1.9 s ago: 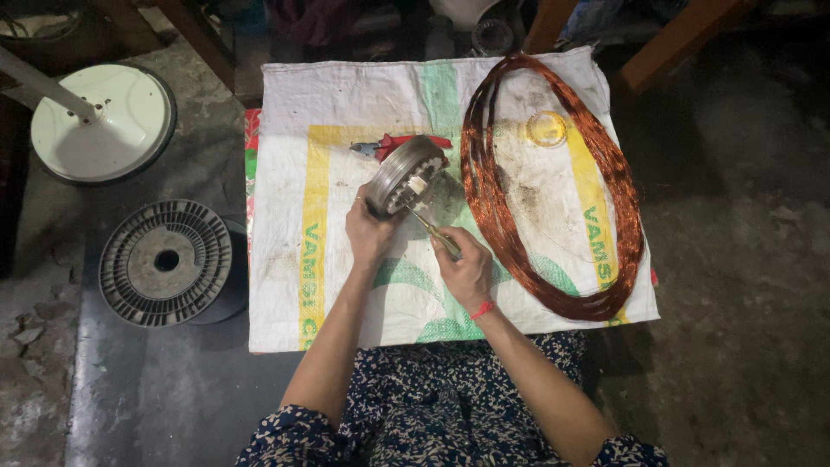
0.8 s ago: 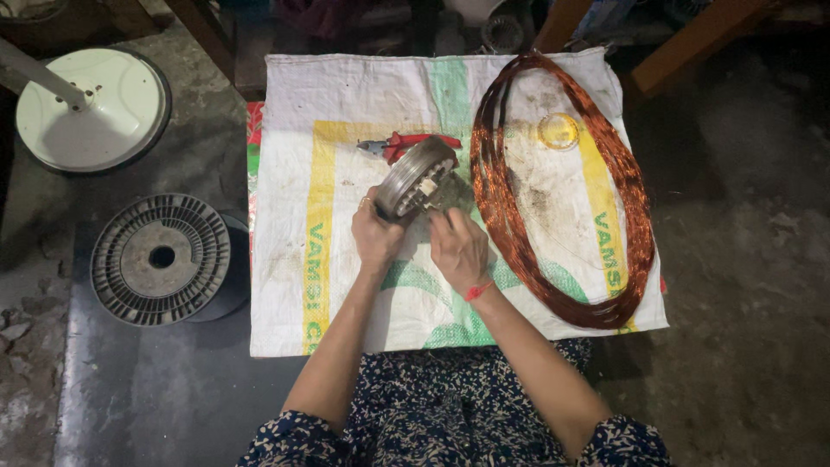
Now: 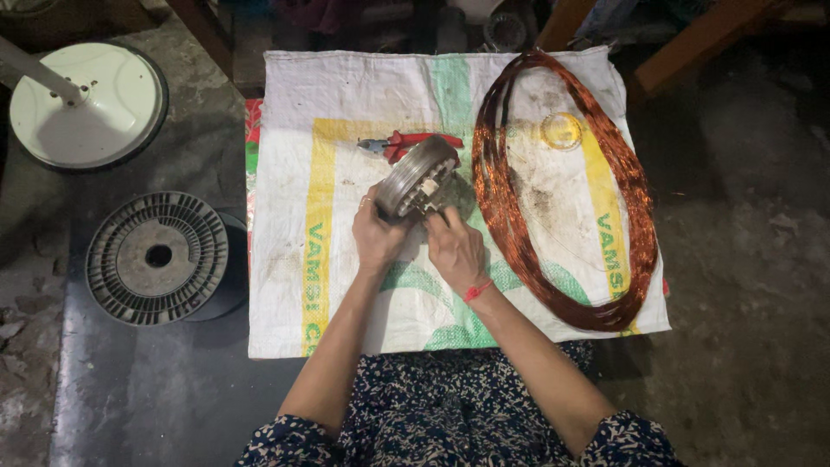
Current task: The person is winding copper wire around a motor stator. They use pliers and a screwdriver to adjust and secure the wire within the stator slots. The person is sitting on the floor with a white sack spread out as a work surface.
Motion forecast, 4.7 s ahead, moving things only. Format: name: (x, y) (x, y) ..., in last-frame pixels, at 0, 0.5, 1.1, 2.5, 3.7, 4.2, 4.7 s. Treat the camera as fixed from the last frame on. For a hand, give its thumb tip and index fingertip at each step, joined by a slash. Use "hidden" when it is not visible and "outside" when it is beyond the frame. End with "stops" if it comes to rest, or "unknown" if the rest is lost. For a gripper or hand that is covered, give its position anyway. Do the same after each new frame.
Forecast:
screwdriver with yellowish handle: (431, 211) (429, 214) (450, 228) hidden (454, 229) (449, 227) (440, 220)
left hand: (416, 212)/(388, 186) (413, 209)/(391, 189) (423, 214)/(388, 177) (455, 135)/(434, 148) (444, 152)/(422, 151) (459, 161)/(433, 149) (462, 155)/(430, 153)
right hand: (429, 227)/(432, 222) (430, 219)/(430, 219) (450, 236)/(454, 228) (439, 227)/(446, 225) (455, 241)/(462, 231) (448, 236)/(454, 228) (438, 226)/(445, 222)

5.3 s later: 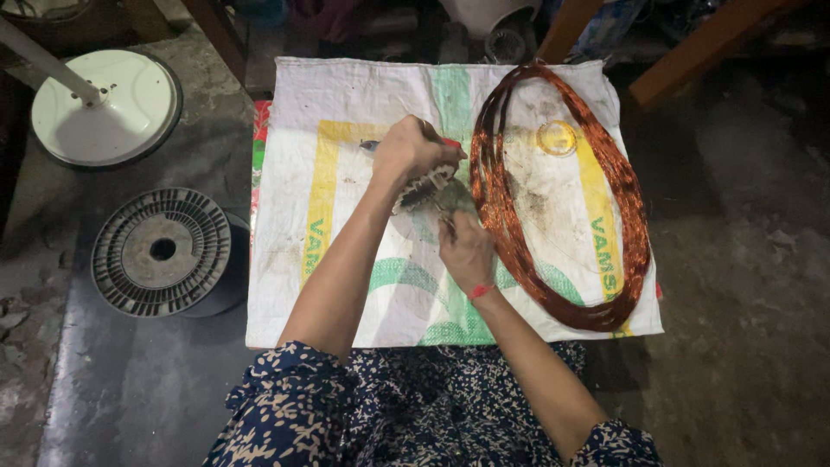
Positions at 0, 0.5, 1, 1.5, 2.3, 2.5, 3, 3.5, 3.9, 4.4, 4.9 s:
screwdriver with yellowish handle: (445, 219) (445, 231) (434, 221) (434, 220) (441, 236) (441, 235) (438, 231) (430, 219) (431, 219) (446, 229) (447, 234)
left hand: (460, 161)/(434, 158) (460, 160)/(433, 154) (456, 157)/(431, 153) (460, 159)/(433, 152) (437, 156)/(426, 148) (444, 157)/(427, 152) (447, 157)/(427, 151) (448, 158)/(428, 151) (454, 162)/(432, 152) stops
right hand: (442, 227)/(453, 230) (444, 237)/(447, 231) (430, 223)/(442, 226) (432, 222)/(442, 227) (439, 241)/(442, 235) (439, 241)/(443, 235) (435, 235)/(438, 231) (425, 227)/(432, 224) (429, 224)/(438, 230) (446, 238)/(451, 231) (448, 241)/(450, 234)

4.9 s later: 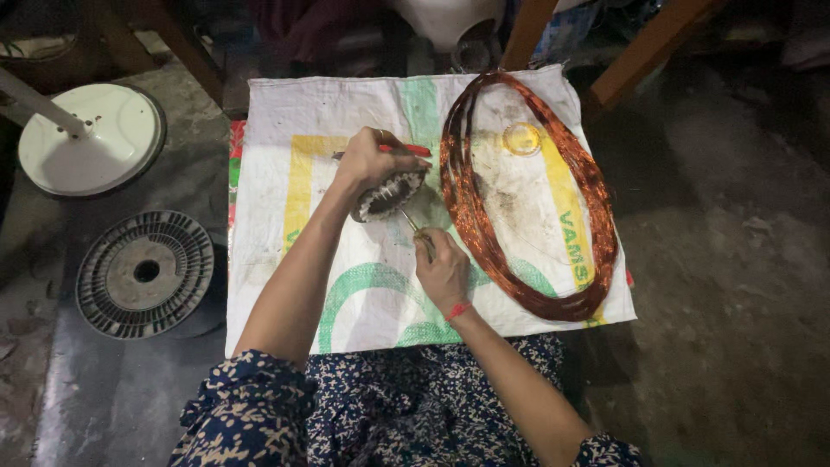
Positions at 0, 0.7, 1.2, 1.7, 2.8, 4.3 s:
screwdriver with yellowish handle: (419, 233) (407, 220) (407, 221) (413, 236) (401, 223) (400, 222)
right hand: (420, 240)/(423, 234) (405, 226)/(414, 226) (412, 244)/(414, 243) (412, 242)/(418, 237) (401, 229)/(410, 231) (406, 232)/(408, 231)

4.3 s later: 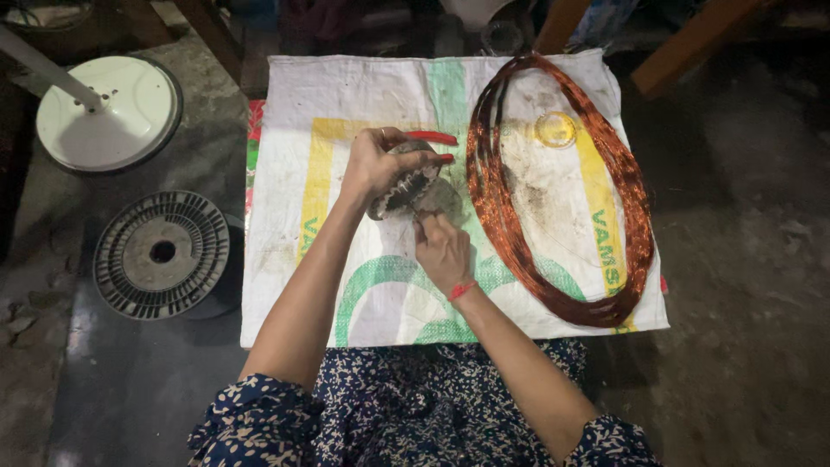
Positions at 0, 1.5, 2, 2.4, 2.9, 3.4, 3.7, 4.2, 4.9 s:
screwdriver with yellowish handle: (416, 221) (469, 247) (464, 259) stops
left hand: (424, 160)/(415, 149) (426, 150)/(405, 143) (426, 153)/(406, 146) (429, 152)/(408, 147) (430, 151)/(409, 148) (423, 152)/(404, 147) stops
right hand: (422, 231)/(424, 229) (460, 243)/(468, 227) (512, 273)/(550, 243) (550, 249)/(553, 216) (473, 220)/(483, 187) (455, 234)/(452, 197) (455, 234)/(450, 199) (451, 231)/(450, 197) (462, 231)/(451, 188)

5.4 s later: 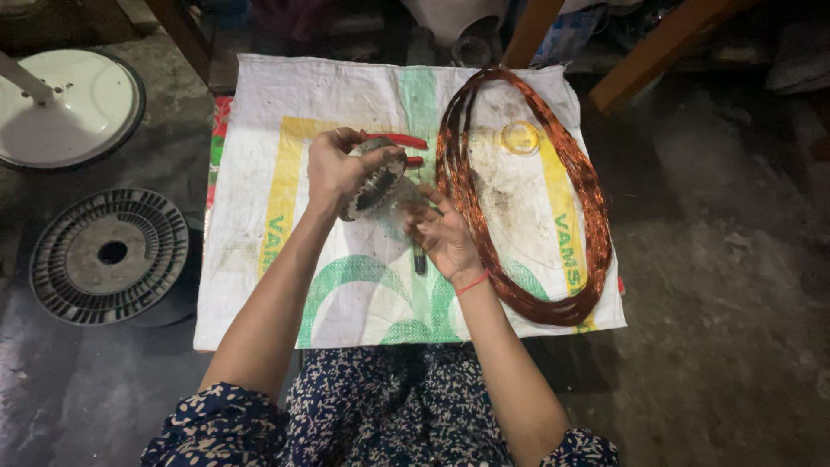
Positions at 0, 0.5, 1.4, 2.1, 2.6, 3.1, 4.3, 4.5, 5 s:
large coil of copper wire: (523, 196) (523, 196) (523, 196) (534, 194) (536, 201) (533, 205) (524, 206) (521, 202) (502, 191)
left hand: (393, 152)/(373, 148) (393, 152)/(374, 148) (417, 172)/(392, 140) (492, 263)/(458, 232) (503, 229)/(493, 226) (499, 224)/(494, 227) (501, 245)/(494, 226) (496, 266)/(486, 240) (483, 354)/(494, 277)
right hand: (423, 227)/(422, 189) (439, 212)/(422, 184) (500, 247)/(527, 228) (496, 302)/(515, 258) (509, 288)/(512, 275) (502, 297)/(508, 267) (571, 165)/(583, 154) (575, 152)/(581, 151) (579, 109)/(578, 95)

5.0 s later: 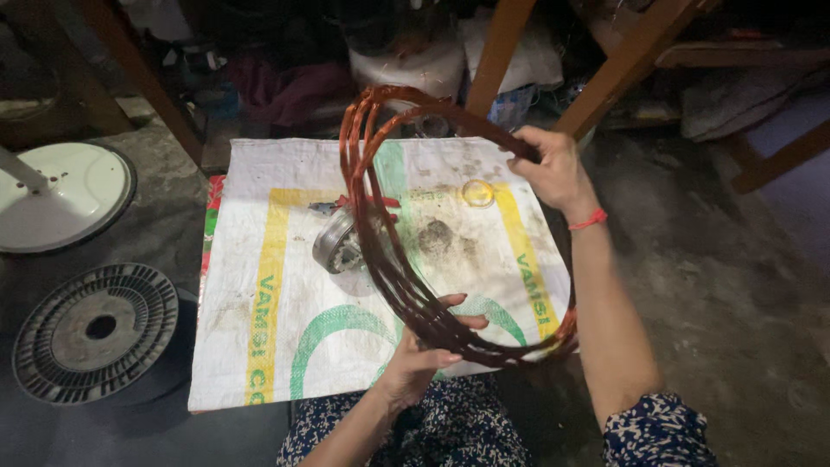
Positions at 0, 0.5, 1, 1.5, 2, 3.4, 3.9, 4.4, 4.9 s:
large coil of copper wire: (460, 231) (441, 256) (447, 263) (447, 241) (450, 240) (448, 246) stops
left hand: (453, 364)/(459, 301) (293, 302)/(370, 259) (310, 239)/(367, 255) (317, 222)/(373, 247) (290, 232)/(381, 248) (345, 244)/(368, 264) (323, 252)/(355, 268) (332, 257)/(359, 259) (324, 253)/(359, 252)
right hand: (512, 164)/(510, 153) (461, 188)/(444, 177) (451, 201)/(429, 186) (380, 260)/(364, 206) (367, 270)/(347, 198) (357, 242)/(352, 220) (428, 226)/(409, 161) (433, 211)/(403, 179) (425, 208)/(430, 207)

